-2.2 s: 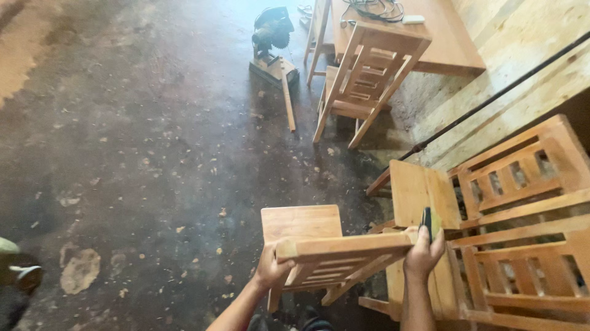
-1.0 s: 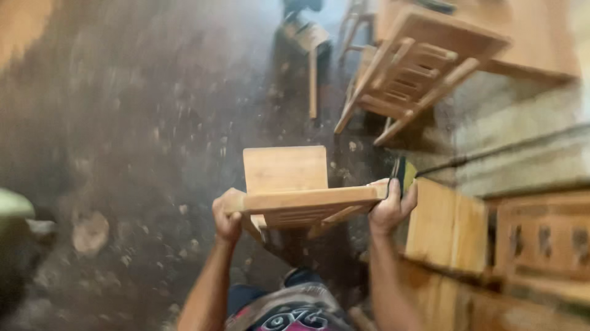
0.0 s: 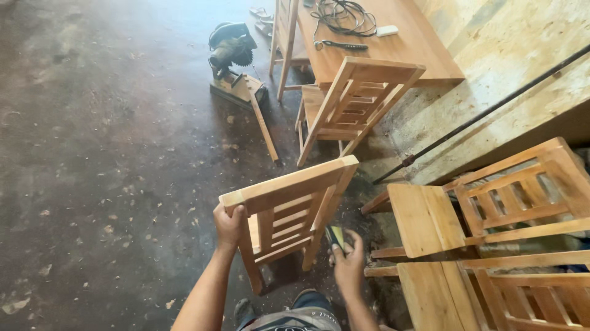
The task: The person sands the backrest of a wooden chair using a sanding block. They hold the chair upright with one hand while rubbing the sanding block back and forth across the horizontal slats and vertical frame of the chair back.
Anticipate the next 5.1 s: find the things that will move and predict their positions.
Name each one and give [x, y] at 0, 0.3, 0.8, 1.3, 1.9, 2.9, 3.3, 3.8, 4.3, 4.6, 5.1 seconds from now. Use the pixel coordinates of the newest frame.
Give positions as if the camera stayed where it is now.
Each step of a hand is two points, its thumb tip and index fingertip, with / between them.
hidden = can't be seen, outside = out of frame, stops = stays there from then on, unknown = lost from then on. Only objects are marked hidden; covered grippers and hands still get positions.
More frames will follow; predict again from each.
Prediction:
wooden chair with slatted back: [288, 213] [281, 207] [272, 222] [257, 213] [256, 210] [258, 198] [255, 195] [261, 196] [254, 197] stops
dark sanding block: [336, 239] [303, 214] [278, 209] [265, 202] hidden [274, 192] [263, 200] [286, 191] [262, 197] hidden hidden
left hand: [242, 205]/[241, 204] [228, 190]/[228, 193] [216, 197]/[218, 197] [219, 202]/[217, 202] [221, 203]/[219, 202] [222, 187]/[221, 183] [222, 185]/[221, 181] [221, 188]/[221, 183] [220, 188]/[221, 183] [221, 181]/[219, 178] [220, 181]/[217, 179]
right hand: [335, 244]/[341, 233] [302, 224]/[301, 218] [273, 219]/[274, 197] [265, 209]/[261, 195] [274, 222]/[269, 208] [271, 196]/[270, 187] [265, 205]/[265, 190] [284, 194]/[282, 186] [273, 203]/[269, 194] [262, 196]/[259, 185] [261, 200]/[256, 186]

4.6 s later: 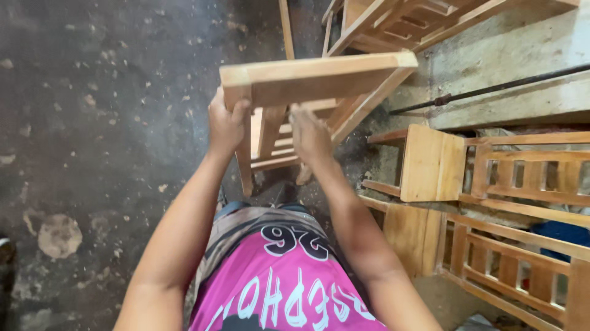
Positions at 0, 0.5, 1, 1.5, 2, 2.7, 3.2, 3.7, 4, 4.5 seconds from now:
wooden chair with slatted back: [286, 124] [286, 123] [288, 123] [267, 131] [262, 115] [261, 100] [269, 94] [292, 107] [276, 132] [277, 134]
left hand: [249, 96]/[242, 85] [248, 97]/[240, 86] [241, 102]/[238, 93] [221, 131]/[213, 134] [242, 131]/[233, 133] [238, 126]/[228, 129] [234, 111]/[224, 116] [228, 95]/[227, 104] [240, 94]/[241, 90] [241, 101]/[241, 95]
right hand: [293, 117]/[291, 102] [293, 126]/[289, 106] [283, 122]/[282, 108] [266, 140]/[267, 128] [236, 123]/[239, 104] [231, 102]/[247, 75] [261, 112]/[267, 90] [300, 133]/[294, 114] [286, 124]/[286, 106] [292, 124]/[292, 106]

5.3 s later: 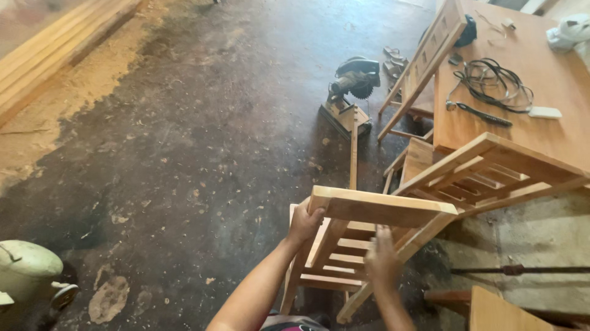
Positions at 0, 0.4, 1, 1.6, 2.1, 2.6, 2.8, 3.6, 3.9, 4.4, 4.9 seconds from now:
wooden chair with slatted back: [350, 244] [349, 233] [356, 231] [360, 234] [359, 233] [359, 231] [358, 232] [356, 232] [358, 231] stops
right hand: [368, 241]/[369, 226] [368, 236]/[368, 222] [364, 233]/[364, 223] [372, 236]/[371, 227] [371, 236]/[372, 226] [367, 231]/[366, 222] [361, 232]/[358, 226] [360, 235]/[358, 221] [355, 234]/[355, 220] [352, 227]/[353, 215] [371, 233]/[369, 220]

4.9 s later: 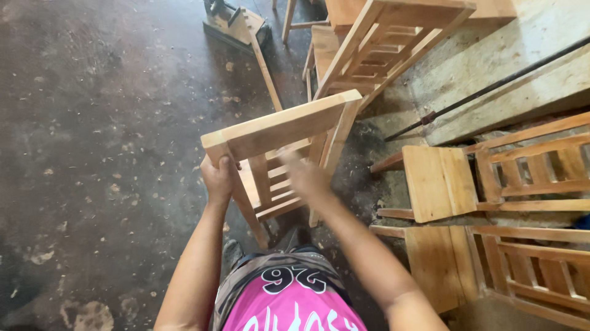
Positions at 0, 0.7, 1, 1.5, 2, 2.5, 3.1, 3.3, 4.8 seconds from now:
left hand: [225, 158]/[231, 156] [230, 156]/[234, 156] [232, 158]/[235, 157] [246, 149]/[219, 132] [266, 138]/[250, 113] [266, 138]/[251, 113] [266, 140]/[249, 114] [267, 137]/[250, 112] [268, 147]/[252, 121]
right hand: [296, 162]/[289, 150] [298, 159]/[293, 148] [297, 162]/[293, 150] [301, 152]/[302, 138] [295, 154]/[294, 143] [296, 155]/[293, 142] [304, 156]/[295, 141] [289, 159]/[284, 152] [295, 169]/[287, 160]

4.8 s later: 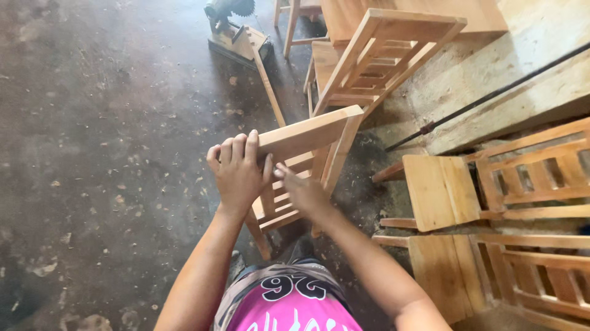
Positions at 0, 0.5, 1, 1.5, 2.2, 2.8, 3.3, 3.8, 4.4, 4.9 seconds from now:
dark sanding block: hidden [302, 200] [306, 192] [277, 162] [277, 162] [278, 167] [278, 166] [272, 170] [272, 169] [291, 177]
left hand: [269, 156]/[254, 131] [269, 155]/[253, 131] [268, 156]/[257, 130] [273, 169]/[260, 155] [264, 155]/[259, 152] [265, 160]/[262, 158] [265, 162]/[262, 158] [264, 163]/[263, 160] [264, 163]/[262, 159] [263, 162]/[258, 148]
right hand: [297, 177]/[289, 169] [313, 201]/[306, 195] [320, 195]/[313, 189] [293, 163]/[290, 160] [288, 165]/[290, 159] [284, 158]/[282, 160] [288, 158]/[285, 160] [275, 162]/[273, 164] [277, 164]/[272, 165] [303, 180]/[292, 172]

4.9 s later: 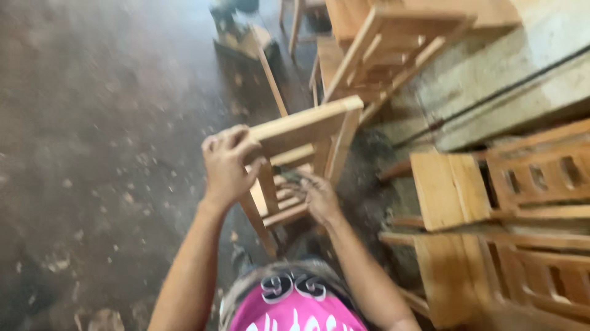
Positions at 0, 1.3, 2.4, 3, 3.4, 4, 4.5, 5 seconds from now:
left hand: [263, 162]/[258, 148] [260, 160]/[247, 125] [258, 157]/[246, 123] [262, 161]/[249, 127] [262, 162]/[250, 129] [264, 160]/[250, 125] stops
right hand: [303, 181]/[293, 172] [291, 194]/[284, 177] [290, 197]/[285, 188] [291, 194]/[284, 178] [286, 194]/[283, 182] [286, 192]/[281, 179] [284, 196]/[279, 177] [281, 196]/[276, 179]

